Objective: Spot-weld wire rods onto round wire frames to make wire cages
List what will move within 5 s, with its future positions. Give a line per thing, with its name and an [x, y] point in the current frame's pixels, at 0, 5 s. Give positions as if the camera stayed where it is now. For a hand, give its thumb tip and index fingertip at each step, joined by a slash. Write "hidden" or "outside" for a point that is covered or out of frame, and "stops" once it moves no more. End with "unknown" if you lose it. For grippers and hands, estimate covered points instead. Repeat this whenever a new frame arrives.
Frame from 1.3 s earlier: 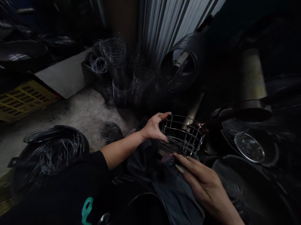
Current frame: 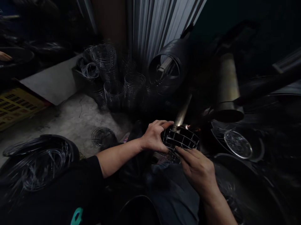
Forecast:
round wire cage: [180, 142] [152, 175]
right hand: [181, 153]/[176, 148] [221, 194]/[225, 188]

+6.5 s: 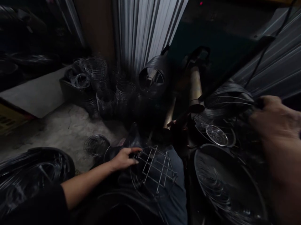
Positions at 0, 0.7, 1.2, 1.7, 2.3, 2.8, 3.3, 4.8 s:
round wire cage: [153, 171] [153, 181] [160, 171] [158, 171] [157, 172] [157, 174] [156, 173] [155, 178]
thin wire ring: [230, 104] [158, 199] [160, 173] [158, 173] [156, 174] [156, 176] [156, 175] hidden
thin wire ring: hidden hidden [126, 153] [123, 152] [123, 153] [125, 156] [123, 155] [123, 158]
left hand: [137, 162]/[142, 149] [136, 155]/[142, 145] [148, 149]/[152, 140] [146, 151]/[152, 139] [143, 156]/[152, 143] [130, 170]/[150, 147] [132, 171]/[151, 147] [132, 182]/[151, 149]
right hand: [253, 108]/[260, 102] [177, 169]/[178, 158] [180, 169]/[183, 163] [179, 177]/[179, 169] [177, 188]/[174, 173] [170, 197]/[174, 173] [170, 195]/[175, 170] [169, 169]/[176, 168]

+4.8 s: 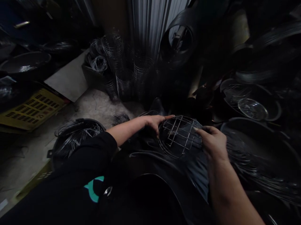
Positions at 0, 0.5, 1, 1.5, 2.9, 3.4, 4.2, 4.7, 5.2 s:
left hand: [158, 139]/[174, 115] [157, 138]/[174, 117] [164, 125]/[173, 120] [171, 115]/[174, 113] [164, 125]/[181, 112] [163, 137]/[179, 110] [161, 142]/[179, 115] [164, 122]/[171, 114] [167, 124]/[175, 112]
right hand: [195, 128]/[202, 129] [213, 138]/[215, 137] [204, 134]/[208, 128] unknown

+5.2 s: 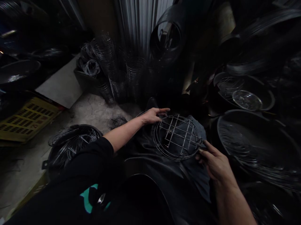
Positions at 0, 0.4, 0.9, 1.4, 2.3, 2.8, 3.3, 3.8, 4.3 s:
round wire cage: [178, 136] [177, 136] [176, 134] [177, 137] [179, 135] [178, 136] [177, 137] [176, 137] [178, 117]
left hand: [162, 123]/[170, 110] [157, 128]/[171, 114] [152, 133]/[169, 115] [154, 89]/[154, 66] [171, 116]/[175, 103] [169, 118]/[171, 107] [165, 122]/[168, 111] [168, 121]/[168, 107] [174, 113]/[166, 96]
right hand: [197, 149]/[200, 140] [193, 154]/[196, 142] [188, 152]/[193, 140] unknown

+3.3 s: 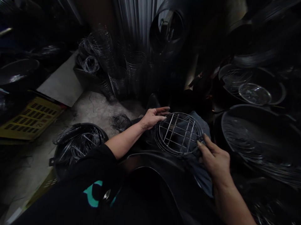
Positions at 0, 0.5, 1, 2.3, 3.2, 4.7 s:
round wire cage: [179, 134] [178, 135] [179, 115] [197, 134] [181, 129] [194, 87]
short wire rods: hidden hidden hidden [262, 192] [230, 146] [195, 92]
left hand: [166, 119]/[169, 109] [169, 119]/[169, 104] [175, 111]/[167, 92] [200, 133]/[190, 110] [172, 130]/[172, 107] [186, 99]/[184, 74]
right hand: [197, 142]/[202, 135] [194, 147]/[201, 135] [242, 162]/[240, 156] [266, 188]/[261, 189] [232, 145]/[244, 141] [196, 95]/[190, 94]

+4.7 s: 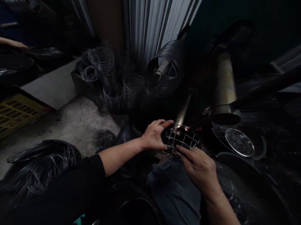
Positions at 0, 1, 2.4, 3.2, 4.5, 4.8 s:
round wire cage: [181, 141] [185, 133] [174, 152] [182, 138] [178, 128] [177, 130]
short wire rods: [181, 148] hidden hidden hidden [189, 156] hidden
left hand: [172, 150]/[173, 121] [175, 139]/[178, 113] [166, 161]/[167, 131] [173, 146]/[174, 119] [168, 140]/[161, 111] [164, 140]/[160, 118]

